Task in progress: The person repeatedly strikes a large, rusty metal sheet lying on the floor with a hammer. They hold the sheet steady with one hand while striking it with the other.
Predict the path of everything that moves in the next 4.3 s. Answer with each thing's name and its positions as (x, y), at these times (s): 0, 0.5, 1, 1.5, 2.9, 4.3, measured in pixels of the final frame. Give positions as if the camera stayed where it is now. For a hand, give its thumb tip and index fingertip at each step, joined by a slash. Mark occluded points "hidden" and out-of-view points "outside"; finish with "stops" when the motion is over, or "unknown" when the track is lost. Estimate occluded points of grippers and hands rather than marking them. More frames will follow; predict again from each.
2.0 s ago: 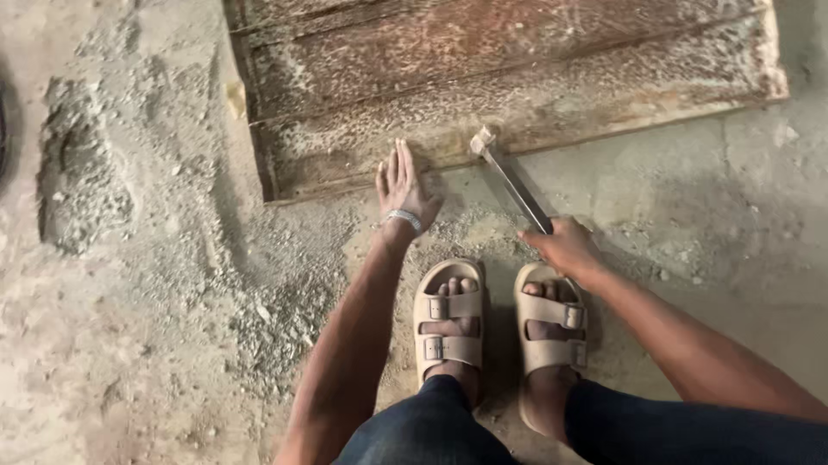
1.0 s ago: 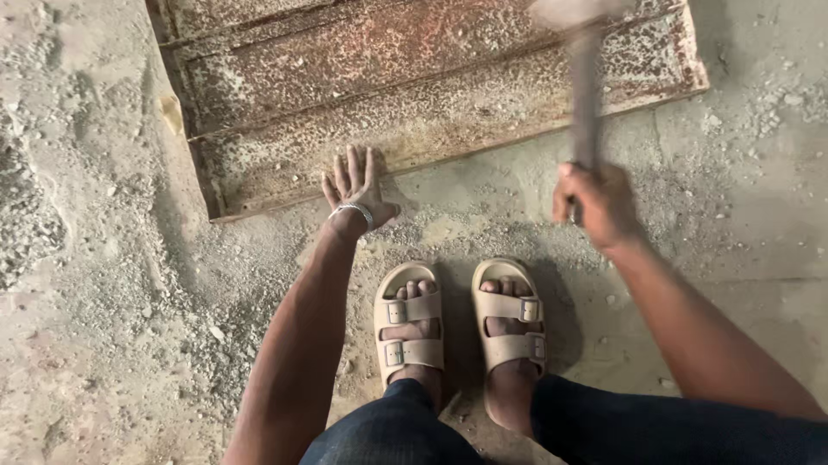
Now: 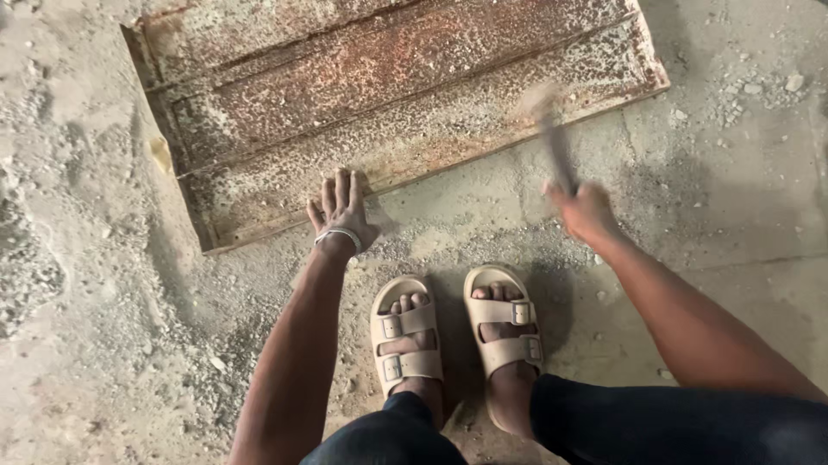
hammer with dark metal handle: (556, 145) (674, 55) (596, 133) (617, 145) (651, 136) (695, 116)
large rusty metal sheet: (399, 84) (379, 92) (385, 85) (375, 90) (372, 89) (380, 91)
right hand: (543, 184)/(556, 208) (624, 112)/(629, 140) (596, 174)/(610, 186) (610, 181)/(627, 196) (645, 181)/(659, 186) (669, 133)/(689, 140)

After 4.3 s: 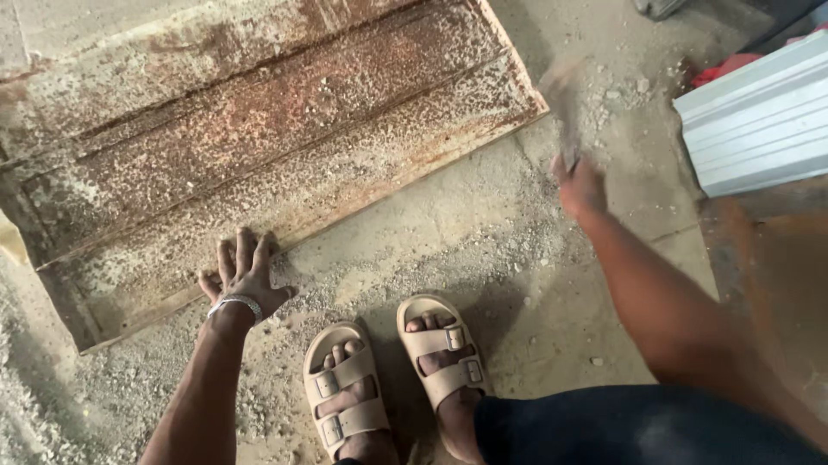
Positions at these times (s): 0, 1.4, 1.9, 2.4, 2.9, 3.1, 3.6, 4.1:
hammer with dark metal handle: (568, 127) (594, 75) (541, 89) (458, 180) (463, 147) (430, 206) (475, 89) (423, 152)
large rusty metal sheet: (269, 139) (274, 143) (273, 142) (277, 144) (291, 136) (291, 127) (296, 130) (285, 118)
left hand: (300, 292)/(269, 232) (296, 293)/(263, 232) (294, 291)/(260, 231) (270, 260)/(263, 230) (260, 259)/(253, 227) (254, 269)/(242, 230) (282, 276)/(238, 231) (281, 277)/(232, 229)
right hand: (550, 144)/(568, 148) (549, 119)/(540, 140) (534, 147)/(545, 169) (471, 213)/(488, 231) (456, 185)/(462, 215) (438, 245)/(466, 259) (431, 157)/(438, 186) (434, 210)/(447, 221)

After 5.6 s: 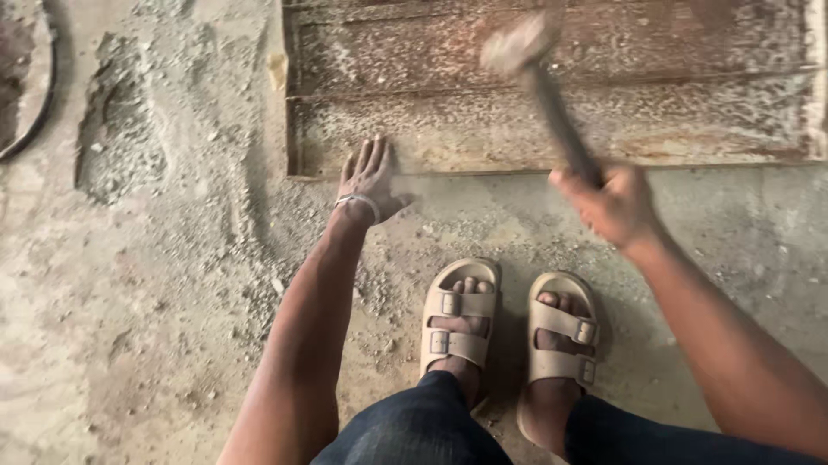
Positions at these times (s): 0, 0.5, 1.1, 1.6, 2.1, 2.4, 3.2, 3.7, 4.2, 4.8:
hammer with dark metal handle: (556, 116) (512, 189) (487, 191) (507, 87) (501, 152) (546, 125) (553, 157) (703, 96) (643, 188) (651, 209)
large rusty metal sheet: (556, 46) (549, 55) (553, 50) (559, 47) (573, 47) (579, 38) (567, 41) (555, 46) (542, 61) (527, 67)
left hand: (414, 198)/(387, 136) (341, 189)/(320, 162) (336, 198)/(323, 162) (330, 199)/(319, 154) (334, 199)/(320, 157) (340, 193)/(323, 156) (461, 146)/(438, 93) (483, 192)/(490, 164) (482, 180)/(488, 173) (510, 182)/(518, 164)
right hand: (562, 180)/(577, 198) (518, 234)/(548, 246) (499, 232)/(520, 235) (511, 162)/(520, 183) (520, 197)/(547, 214) (531, 181)/(546, 203) (555, 207)/(564, 223) (661, 164)/(651, 187) (641, 229)/(657, 259) (638, 243)/(650, 274)

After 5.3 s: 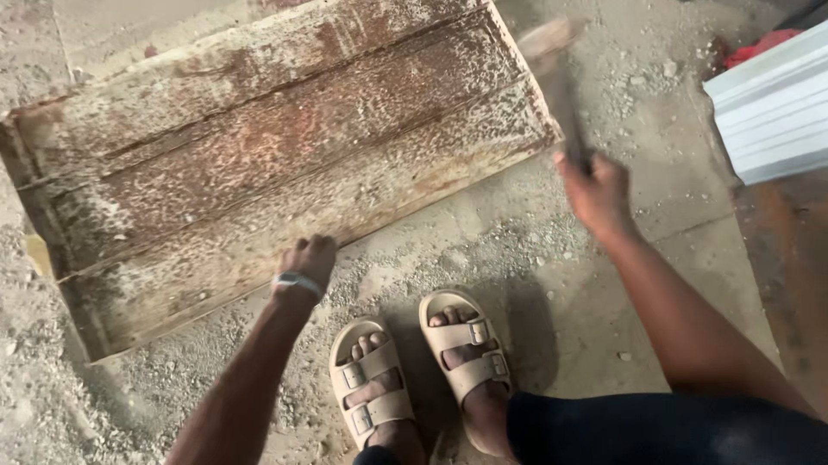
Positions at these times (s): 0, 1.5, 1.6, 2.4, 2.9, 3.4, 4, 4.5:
hammer with dark metal handle: (564, 103) (573, 149) (529, 159) (481, 207) (469, 202) (534, 148) (536, 158) (503, 188)
large rusty metal sheet: (287, 160) (274, 149) (291, 155) (296, 160) (275, 155) (285, 152) (293, 161) (303, 159)
left hand: (324, 262)/(329, 248) (362, 248)/(337, 204) (364, 248)/(339, 203) stops
right hand: (558, 158)/(572, 183) (573, 171)/(593, 160) (564, 156)/(576, 139) (556, 193)/(566, 188) (530, 212)/(555, 190) (578, 175)/(612, 151) (569, 189)/(605, 177) (543, 205)/(558, 181)

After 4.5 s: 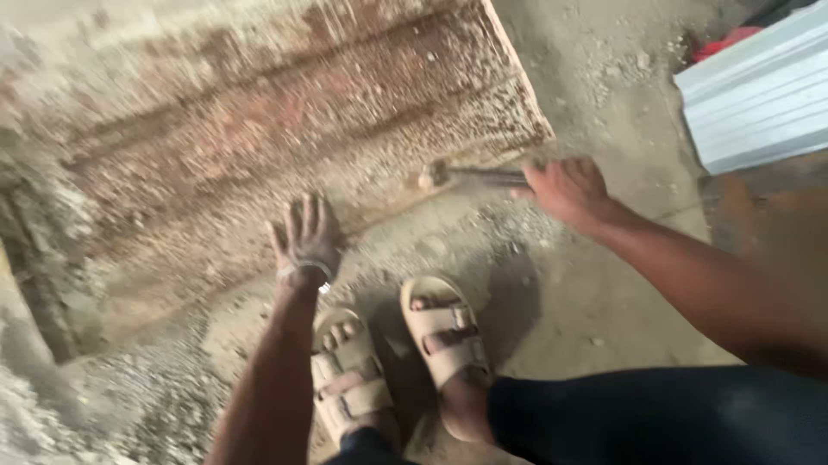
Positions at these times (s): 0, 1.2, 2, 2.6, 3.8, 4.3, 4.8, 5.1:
hammer with dark metal handle: (481, 177) (665, 0) (574, 4) outside (602, 30) (539, 95) (549, 89) (571, 62)
large rusty metal sheet: (274, 145) (262, 137) (259, 136) (259, 138) (269, 139) (258, 148) (251, 144) (269, 142)
left hand: (343, 243)/(319, 195) (347, 258)/(332, 211) (353, 260)/(331, 210) (355, 257)/(322, 213) (331, 251)/(318, 214) stops
right hand: (520, 193)/(534, 170) (646, 48)/(611, 71) (556, 53)/(557, 71) (593, 17)/(601, 23) (581, 90)/(576, 105) (533, 134)/(532, 144) (545, 126)/(563, 123) (557, 107)/(557, 123)

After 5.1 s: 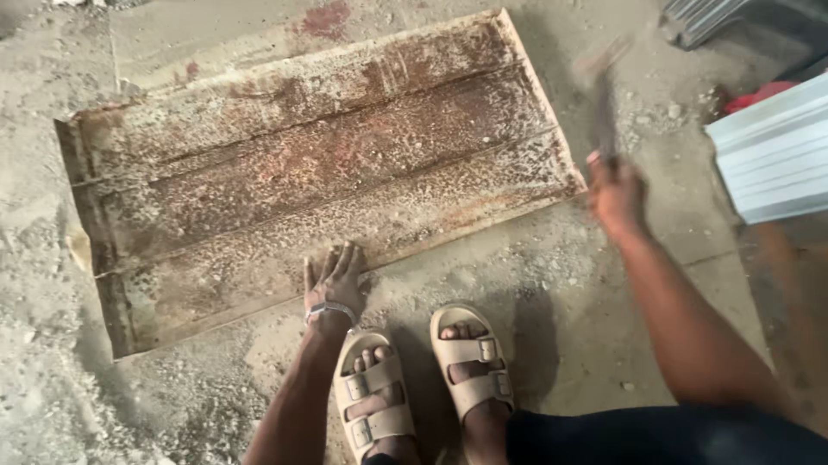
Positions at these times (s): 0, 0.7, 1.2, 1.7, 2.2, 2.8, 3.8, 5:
hammer with dark metal handle: (604, 114) (585, 135) (512, 186) (578, 98) (495, 118) (432, 213) (425, 91) (411, 153)
large rusty metal sheet: (323, 176) (323, 175) (320, 175) (311, 174) (326, 170) (328, 165) (332, 161) (336, 164)
left hand: (368, 282)/(358, 245) (377, 288)/(357, 243) (375, 289)/(354, 241) (378, 288)/(351, 243) (376, 295)/(351, 244) (380, 298)/(357, 246) (348, 281)/(302, 241) (333, 288)/(272, 241)
right hand: (591, 154)/(591, 169) (574, 182)/(573, 195) (516, 224)/(528, 233) (526, 151)/(520, 166) (507, 188)/(505, 204) (462, 248)/(482, 255) (422, 173)/(424, 181) (425, 200)/(432, 213)

